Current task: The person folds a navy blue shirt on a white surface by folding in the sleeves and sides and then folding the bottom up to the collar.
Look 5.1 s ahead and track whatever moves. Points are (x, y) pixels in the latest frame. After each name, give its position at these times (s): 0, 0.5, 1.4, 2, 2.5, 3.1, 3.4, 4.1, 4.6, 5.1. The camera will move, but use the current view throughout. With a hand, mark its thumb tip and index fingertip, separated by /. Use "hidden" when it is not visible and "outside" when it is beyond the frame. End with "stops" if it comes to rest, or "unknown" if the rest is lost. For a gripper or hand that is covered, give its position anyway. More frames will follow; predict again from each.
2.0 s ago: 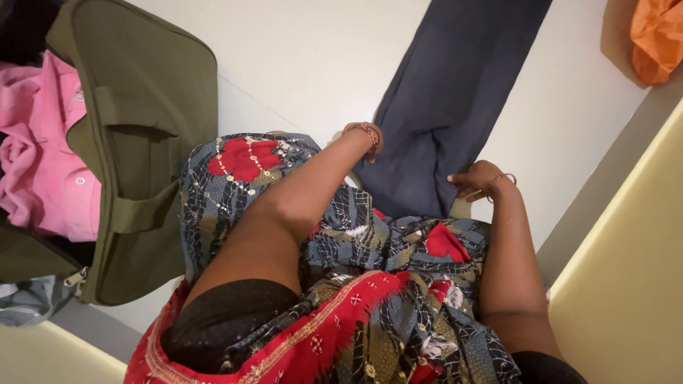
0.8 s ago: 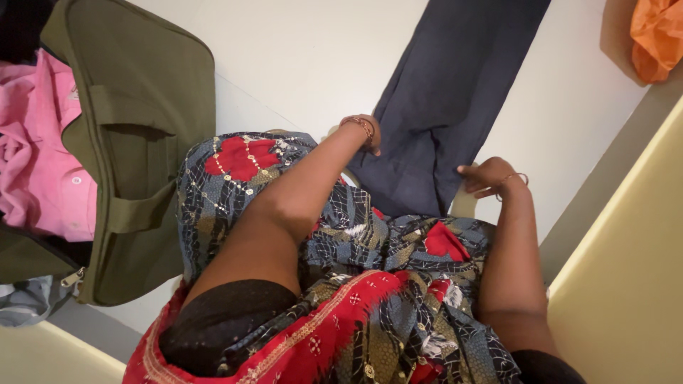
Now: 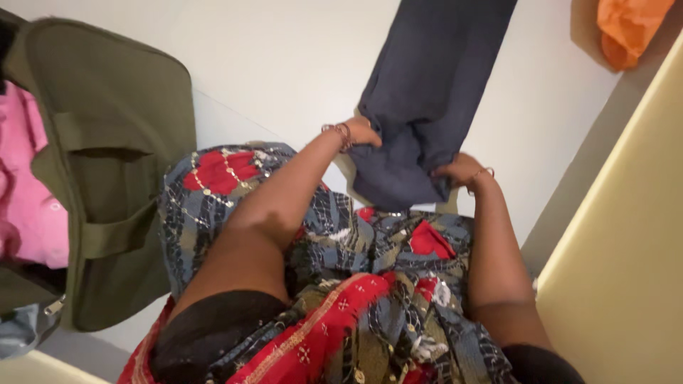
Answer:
navy blue shirt: (430, 80) (430, 85) (432, 74) (430, 84) (426, 96) (421, 108) (425, 103) (424, 96) (417, 93) (417, 93)
left hand: (377, 148)/(364, 142) (377, 157)/(366, 147) (389, 141)/(357, 122) (382, 146)/(392, 136) (377, 153)/(382, 143) (369, 139)/(372, 136) (372, 107)/(371, 107) (377, 111)/(365, 102) (376, 110)/(363, 89) (384, 113)/(372, 91)
right hand: (432, 177)/(442, 177) (428, 174)/(443, 180) (444, 165)/(441, 142) (445, 169)/(443, 157) (472, 181)/(465, 169) (469, 177)/(461, 159) (461, 151)/(456, 138) (454, 137)/(459, 143) (443, 136)/(453, 131) (442, 137)/(449, 130)

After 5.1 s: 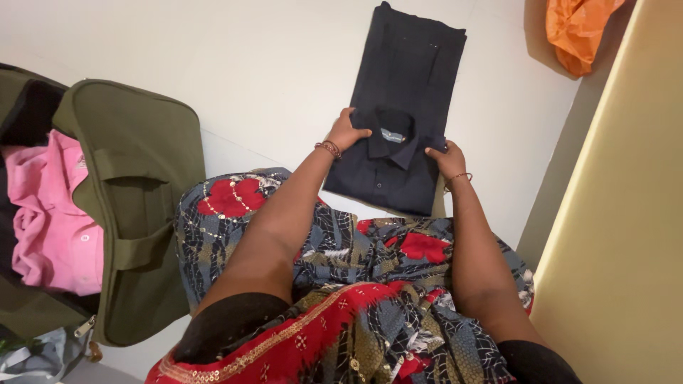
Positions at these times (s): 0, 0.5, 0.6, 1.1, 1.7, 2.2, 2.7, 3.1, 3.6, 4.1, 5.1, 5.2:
left hand: (369, 133)/(356, 114) (367, 134)/(364, 130) (366, 133)/(364, 130) (367, 126)/(367, 118) (365, 128)/(363, 127) (362, 137)/(359, 131) (360, 137)/(356, 129) (360, 137)/(356, 129) (361, 137)/(356, 128) (363, 131)/(360, 120) (358, 172)/(374, 169) (356, 161)/(373, 157)
right hand: (427, 150)/(433, 143) (420, 157)/(423, 157) (422, 157)/(424, 157) (430, 147)/(433, 142) (424, 156)/(427, 148) (423, 165)/(427, 150) (423, 162)/(428, 148) (423, 161)/(428, 148) (423, 160)/(429, 148) (429, 150)/(436, 139) (437, 176)/(418, 172) (431, 169)/(414, 164)

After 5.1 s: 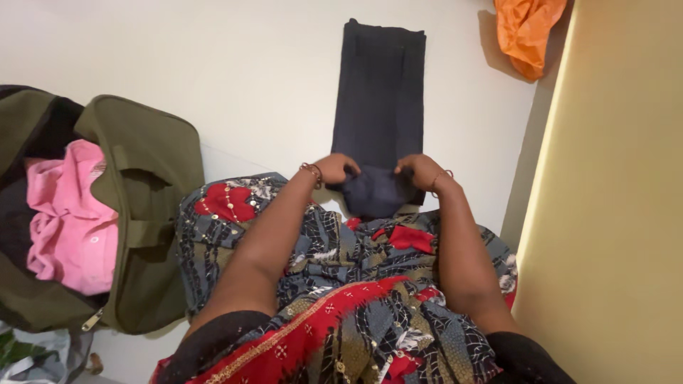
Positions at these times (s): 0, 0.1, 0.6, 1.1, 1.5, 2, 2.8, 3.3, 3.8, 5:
navy blue shirt: (379, 123) (376, 121) (371, 123) (372, 130) (372, 130) (378, 119) (370, 149) (367, 166) (364, 167) (375, 112)
left hand: (342, 176)/(358, 173) (340, 165)/(356, 161) (348, 163)/(355, 157) (349, 158)/(342, 153) (345, 89)/(323, 77) (360, 52)/(345, 38) (339, 94)/(345, 87) (325, 126)/(348, 129) (302, 152)/(324, 159) (385, 71)/(390, 34)
right hand: (417, 175)/(399, 173) (411, 168)/(395, 165) (376, 172)/(376, 159) (387, 168)/(384, 166) (425, 105)/(433, 104) (417, 55)/(427, 50) (438, 105)/(435, 97) (420, 142)/(408, 138) (433, 155)/(410, 144) (389, 68)/(402, 38)

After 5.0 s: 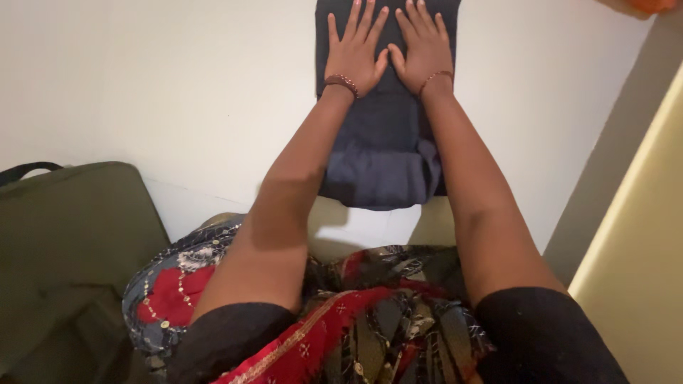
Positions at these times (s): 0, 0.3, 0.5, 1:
navy blue shirt: (383, 101) (383, 107) (384, 120) (387, 128)
left hand: (388, 52)/(386, 7) (382, 48)/(368, 7) (380, 68)/(371, 29) (335, 151)/(331, 126)
right hand: (392, 48)/(401, 9) (391, 48)/(400, 9) (392, 65)/(402, 30) (445, 143)/(439, 123)

